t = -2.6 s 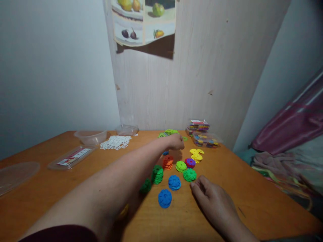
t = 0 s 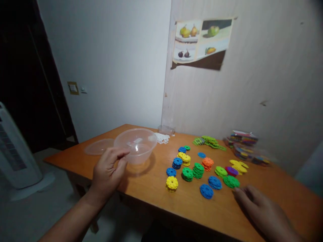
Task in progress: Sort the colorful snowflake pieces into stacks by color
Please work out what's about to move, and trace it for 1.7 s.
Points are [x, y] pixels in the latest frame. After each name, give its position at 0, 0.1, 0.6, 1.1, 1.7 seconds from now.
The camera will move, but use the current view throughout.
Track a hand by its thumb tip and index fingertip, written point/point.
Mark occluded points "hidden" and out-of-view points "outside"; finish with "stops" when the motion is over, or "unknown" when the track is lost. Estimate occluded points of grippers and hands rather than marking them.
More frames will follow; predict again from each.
clear plastic bowl: [136, 145] [137, 147] [229, 202] [264, 216] [262, 213]
left hand: [123, 160]/[128, 155] [123, 164]/[128, 159] [199, 228]/[228, 230] [245, 231]/[270, 231] [245, 228]/[268, 226]
right hand: [235, 192]/[244, 201] [239, 191]/[244, 202] [280, 192]/[278, 200] [284, 186]/[282, 196] [272, 184]/[275, 196]

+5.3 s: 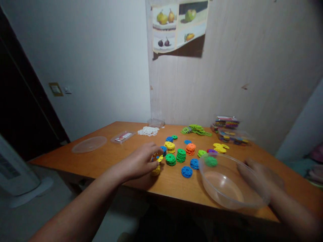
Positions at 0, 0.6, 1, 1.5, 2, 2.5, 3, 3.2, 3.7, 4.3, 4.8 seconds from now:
yellow snowflake piece: [159, 159] [185, 167] [198, 171] [217, 177] [213, 175] [213, 175] [213, 175] [213, 175] [213, 175] hidden hidden
yellow snowflake piece: [156, 170] [156, 170] [156, 170] [156, 170] [156, 170] [156, 170] [157, 169] [157, 169] [169, 153] [196, 166] [216, 176]
left hand: [160, 162]/[165, 157] [222, 177]/[228, 175] [216, 180]/[222, 178] [215, 181]/[219, 180] [215, 169]/[219, 171] [168, 161]/[170, 161] [157, 176]/[161, 168] [157, 174]/[159, 170] [170, 159]/[175, 154] [218, 177]/[224, 175] [215, 177]/[218, 174]

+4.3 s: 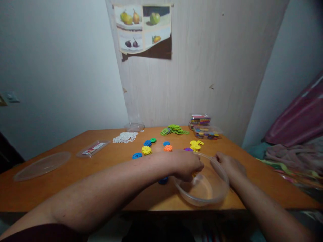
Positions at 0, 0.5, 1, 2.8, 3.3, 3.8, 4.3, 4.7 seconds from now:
yellow snowflake piece: [169, 171] [191, 176] hidden [187, 174] [187, 174] [187, 174] [187, 174] hidden
yellow snowflake piece: [124, 184] [124, 184] [124, 184] [124, 184] [126, 185] [126, 180] [182, 161] hidden

